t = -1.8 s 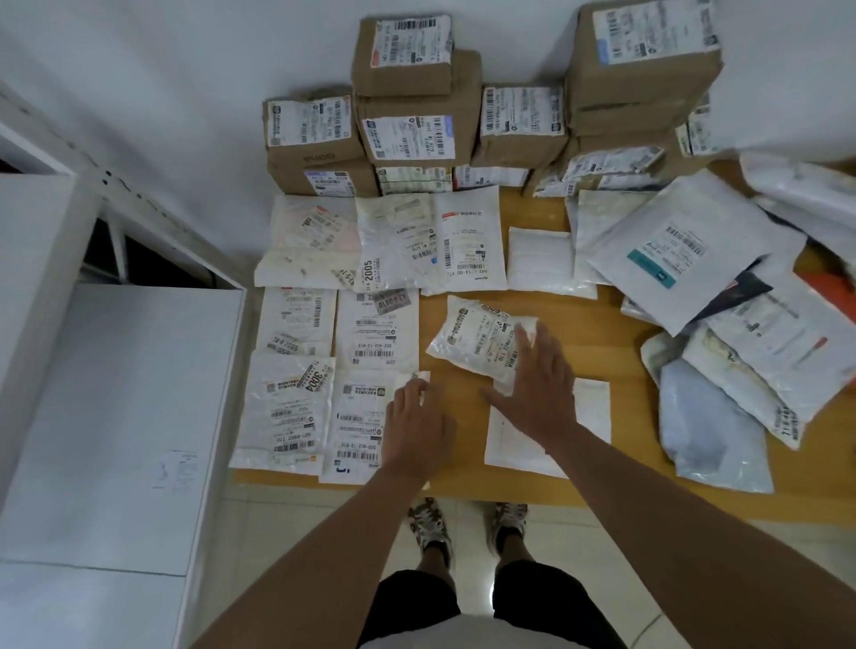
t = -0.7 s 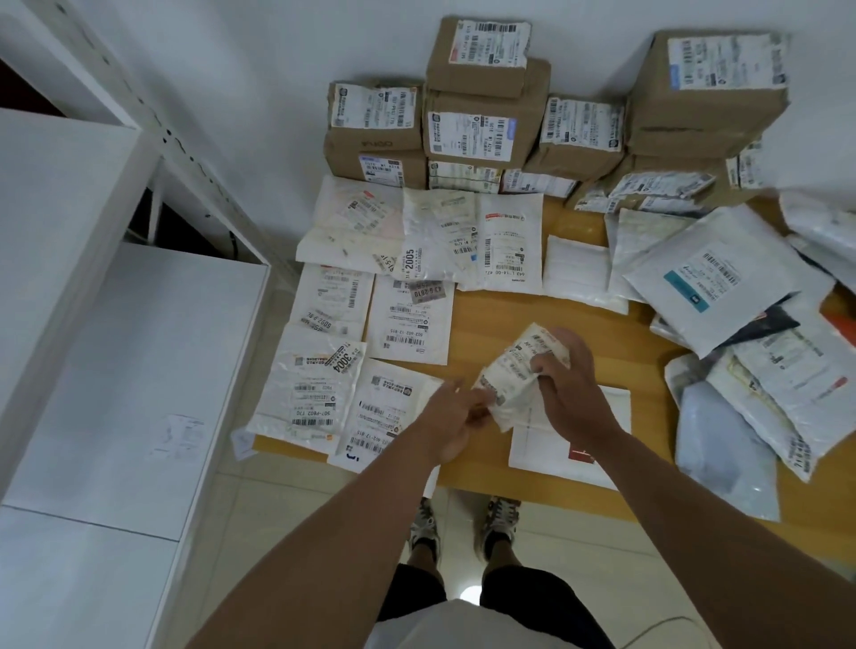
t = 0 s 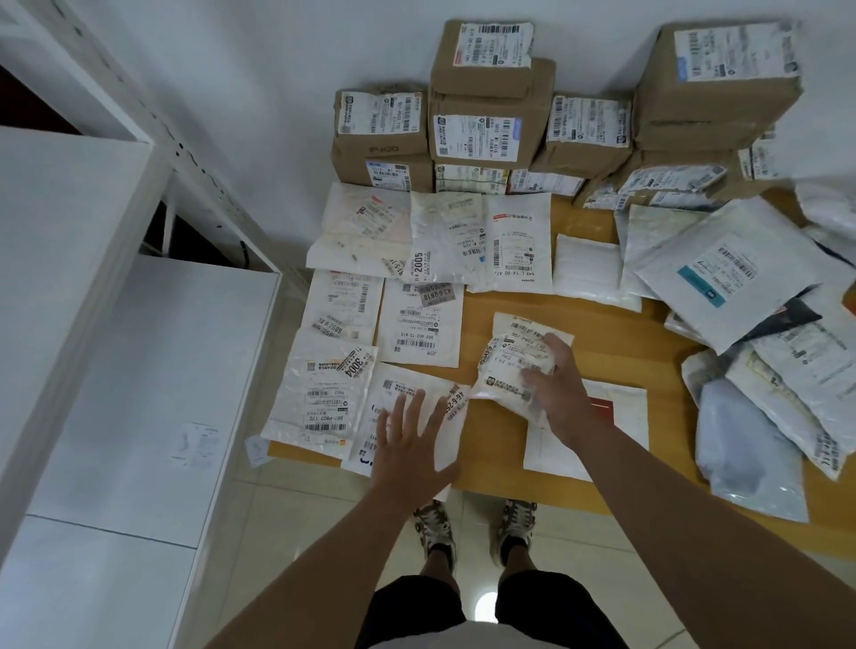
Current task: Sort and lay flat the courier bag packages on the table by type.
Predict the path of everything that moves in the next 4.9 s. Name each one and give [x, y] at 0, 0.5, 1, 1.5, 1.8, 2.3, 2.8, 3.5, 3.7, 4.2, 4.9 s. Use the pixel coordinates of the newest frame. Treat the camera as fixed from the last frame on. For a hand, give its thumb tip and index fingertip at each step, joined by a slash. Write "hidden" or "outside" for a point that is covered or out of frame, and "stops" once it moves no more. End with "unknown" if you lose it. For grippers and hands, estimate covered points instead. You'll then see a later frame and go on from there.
small cream plastic parcel: [519, 364] [492, 349] [481, 338] [473, 334] stops
white envelope with red LAN logo: [586, 430] [586, 430] [586, 430] [586, 430] [580, 425] [573, 411] [608, 445] [539, 449] [511, 446] [493, 435] [487, 437]
left hand: [462, 460]/[440, 394] [451, 418]/[429, 383] [416, 389]/[381, 354] [412, 382]/[378, 350] [473, 379]/[466, 381] [535, 408]/[528, 389] [543, 500]/[576, 455] [438, 422]/[410, 400] [434, 420]/[410, 401] [437, 428]/[411, 401] [439, 432]/[410, 402]
right hand: [523, 377]/[542, 339] [496, 357]/[518, 329] [483, 344]/[499, 324] [486, 332]/[505, 322] [579, 384]/[608, 367] [626, 416]/[621, 409] [700, 410]/[635, 407] [498, 484]/[524, 427] [473, 480]/[495, 424] [459, 465]/[481, 415] [470, 453]/[480, 413]

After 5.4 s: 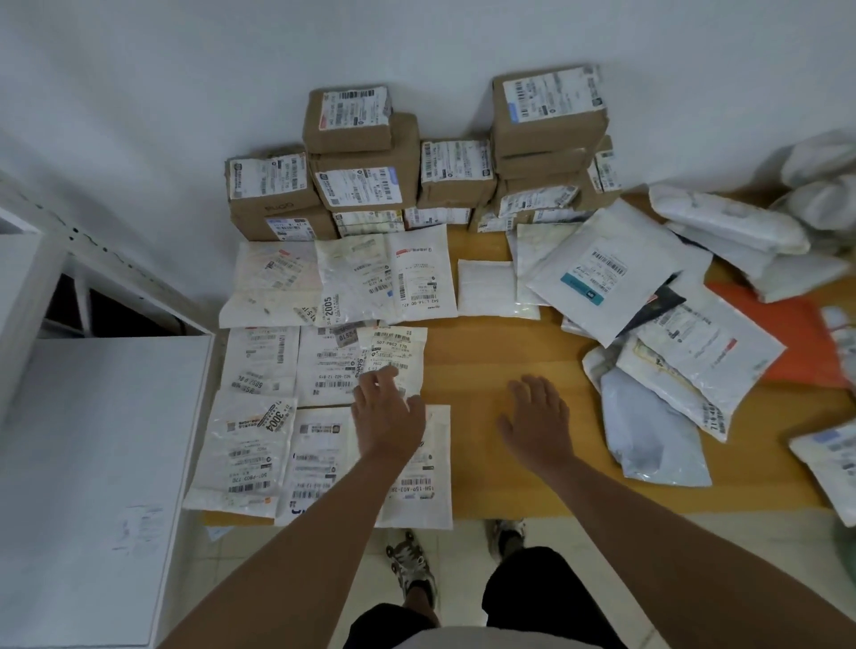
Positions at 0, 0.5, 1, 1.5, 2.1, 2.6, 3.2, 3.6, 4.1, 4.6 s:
small white padded envelope: [492, 289] [489, 286] [495, 266] [497, 278] [488, 293] [486, 359] [470, 358] [455, 358] [460, 355] [451, 356]
left hand: [411, 398]/[394, 373] [495, 360]/[478, 339] [495, 349]/[476, 353] [454, 315]/[452, 319] [431, 300]/[419, 274] [393, 352]/[389, 336] [396, 361]/[381, 338] [394, 357]/[380, 336] [383, 361]/[373, 343] [381, 360]/[371, 343]
right hand: [502, 415]/[512, 384] [503, 311]/[491, 264] [514, 256]/[511, 250] [514, 267]/[530, 246] [473, 314]/[482, 294] [468, 369]/[488, 338] [450, 366]/[470, 325] [432, 367]/[449, 324] [436, 363]/[456, 322] [428, 363]/[447, 323]

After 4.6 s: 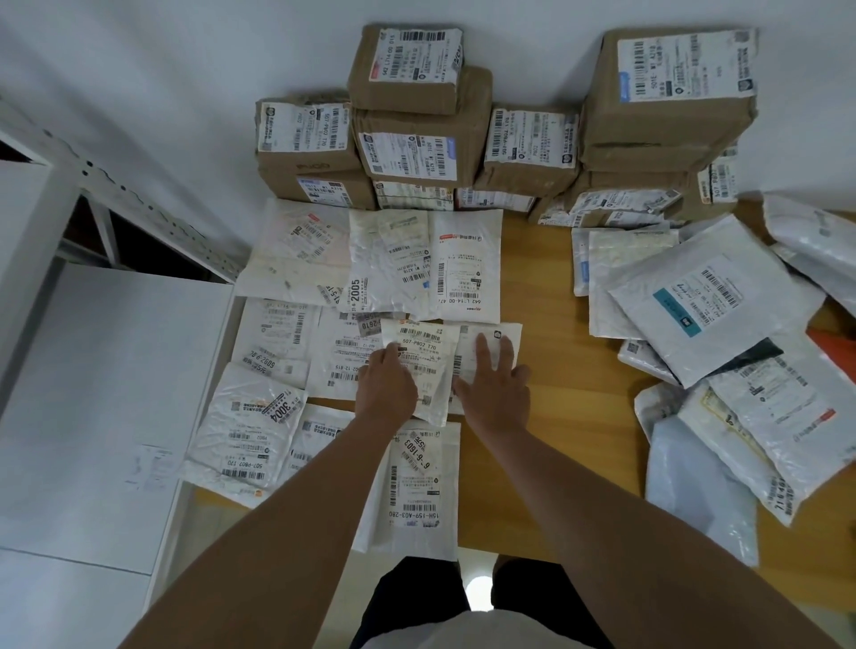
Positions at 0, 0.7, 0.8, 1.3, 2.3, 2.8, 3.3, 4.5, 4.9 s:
pale blue-gray plastic mailer: [700, 488] [700, 488] [700, 488] [700, 488] [703, 478] [694, 489] [734, 511] [634, 489] [634, 489]
white mailer with small red logo: [790, 408] [790, 408] [790, 408] [790, 408] [790, 408] [790, 408] [790, 408] [769, 481] [804, 483]
yellowish-white plastic mailer: [734, 451] [734, 451] [734, 451] [734, 451] [734, 451] [708, 425] hidden [697, 500] [690, 475]
left hand: [402, 366]/[394, 342] [422, 358]/[407, 330] [448, 355]/[435, 325] [537, 401]/[516, 372] [672, 472]/[671, 468] [666, 421]/[655, 437] [718, 445]/[674, 432] [664, 419]/[663, 386] [651, 415]/[598, 353]
right hand: [454, 376]/[484, 333] [526, 381]/[533, 353] [552, 387]/[558, 360] [629, 431]/[626, 402] [652, 487]/[704, 456] [659, 448]/[687, 411] [695, 468]/[685, 448] [766, 475]/[828, 430] [667, 477]/[681, 424]

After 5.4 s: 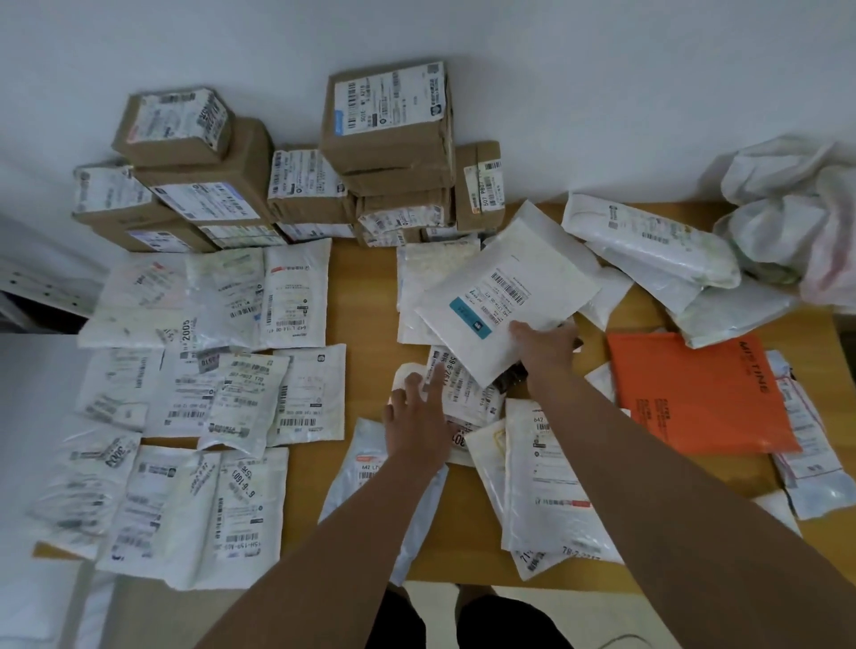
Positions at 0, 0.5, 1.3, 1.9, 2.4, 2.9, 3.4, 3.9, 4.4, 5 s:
large white mailer with teal label: [506, 297] [573, 314] [557, 328] [583, 372] [566, 414] stops
flat cream envelope: [428, 288] [442, 291] [405, 354] [377, 365] [377, 365] [377, 365] [377, 365] [377, 365] [374, 362] [371, 357]
black mailer with white label: [557, 349] [557, 349] [557, 349] [505, 309] [492, 291] [416, 354] [409, 359] [406, 361] [413, 387] [406, 403]
white mailer marked 2002: hidden hidden hidden hidden [518, 306] [518, 306] [501, 311] [528, 291] [448, 297] [393, 335]
small white envelope with blue label patch: hidden hidden [434, 270] [434, 270] [426, 260] [415, 263] stops
left hand: [454, 415]/[436, 359] [426, 329]/[385, 316] [407, 367]/[392, 323] [459, 363]/[448, 365] [419, 355]/[408, 343] [390, 336]/[345, 308] [435, 385]/[419, 337] [434, 371]/[415, 330] [421, 310]/[424, 289] [348, 362]/[313, 329]
right hand: [511, 322]/[545, 321] [575, 355]/[593, 339] [464, 347]/[487, 300] [490, 358]/[531, 305] [498, 318]/[512, 323] [505, 314]/[570, 305] [524, 303]/[526, 309] [562, 260]/[600, 205] [503, 271]/[471, 283] [412, 365]/[445, 349]

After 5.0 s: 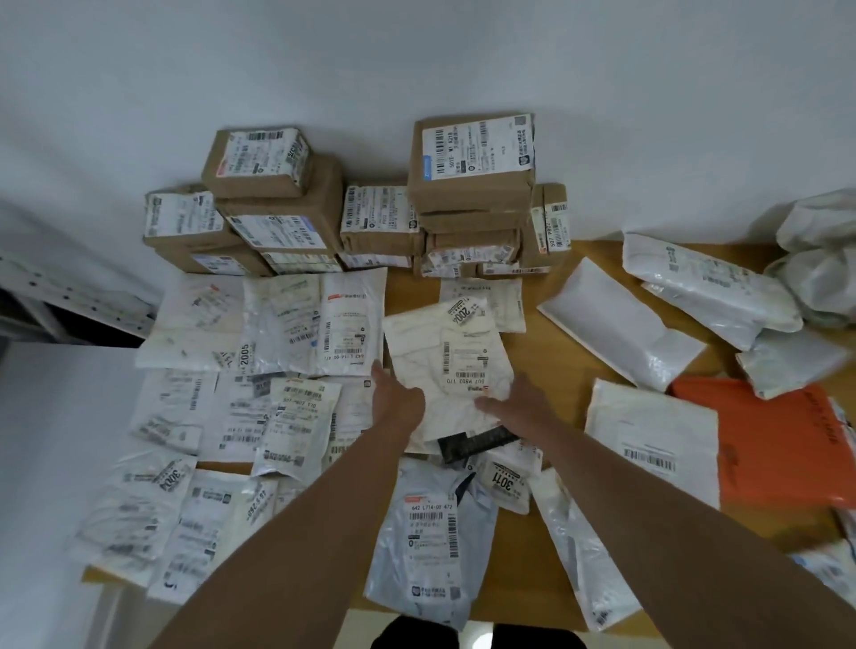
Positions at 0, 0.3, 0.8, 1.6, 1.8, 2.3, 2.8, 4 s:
small white padded envelope: [352, 416] [352, 416] [352, 416] [352, 416] [352, 416] [375, 425] [373, 421] [363, 423]
flat cream envelope: [418, 385] [417, 383] [436, 378] [428, 341] [423, 336] [411, 326] stops
black mailer with white label: [475, 440] [562, 427] [634, 405] [627, 413] stops
white mailer marked 2002: [449, 367] [516, 353] [555, 351] [555, 358] stops
left hand: [411, 395]/[375, 360] [476, 388]/[459, 370] [481, 404]/[454, 362] [375, 364]/[349, 333] [376, 362]/[349, 332] [373, 367]/[351, 335] [353, 395]/[342, 366] [332, 411]/[308, 388]
right hand: [475, 400]/[503, 384] [566, 371]/[578, 347] [504, 420]/[523, 358] [425, 381]/[426, 343] [418, 377]/[416, 339] [397, 365]/[396, 329] [391, 404]/[410, 394] [403, 437]/[393, 443]

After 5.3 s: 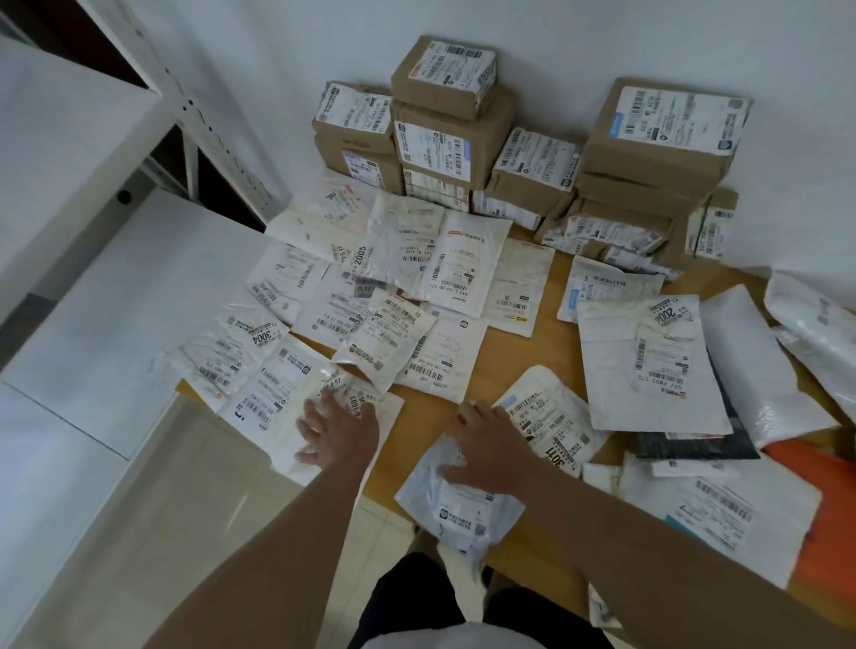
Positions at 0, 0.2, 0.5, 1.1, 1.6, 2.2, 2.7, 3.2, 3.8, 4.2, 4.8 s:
pale blue-gray plastic mailer: [459, 495] [458, 483] [461, 478] [433, 471] [420, 461] [429, 470] stops
small white parcel marked 3011: [550, 420] [550, 420] [550, 420] [550, 420] [550, 420] [543, 418] [521, 389] [503, 381] [507, 387] stops
left hand: [364, 405]/[325, 390] [370, 405]/[329, 388] [419, 418]/[414, 420] [364, 415]/[335, 392] [366, 415]/[338, 393] [401, 396]/[368, 364] [439, 385]/[437, 349] [445, 375]/[443, 340] [462, 365]/[456, 328] [523, 361]/[525, 330] [588, 311]/[555, 283]
right hand: [440, 471]/[458, 439] [450, 517]/[457, 456] [456, 458]/[481, 426] [418, 495]/[423, 428] [415, 504]/[428, 442] [511, 463]/[533, 418] [500, 399]/[539, 365] [478, 385]/[513, 353] [583, 382]/[614, 361] [628, 376]/[711, 355] [662, 385]/[738, 373]

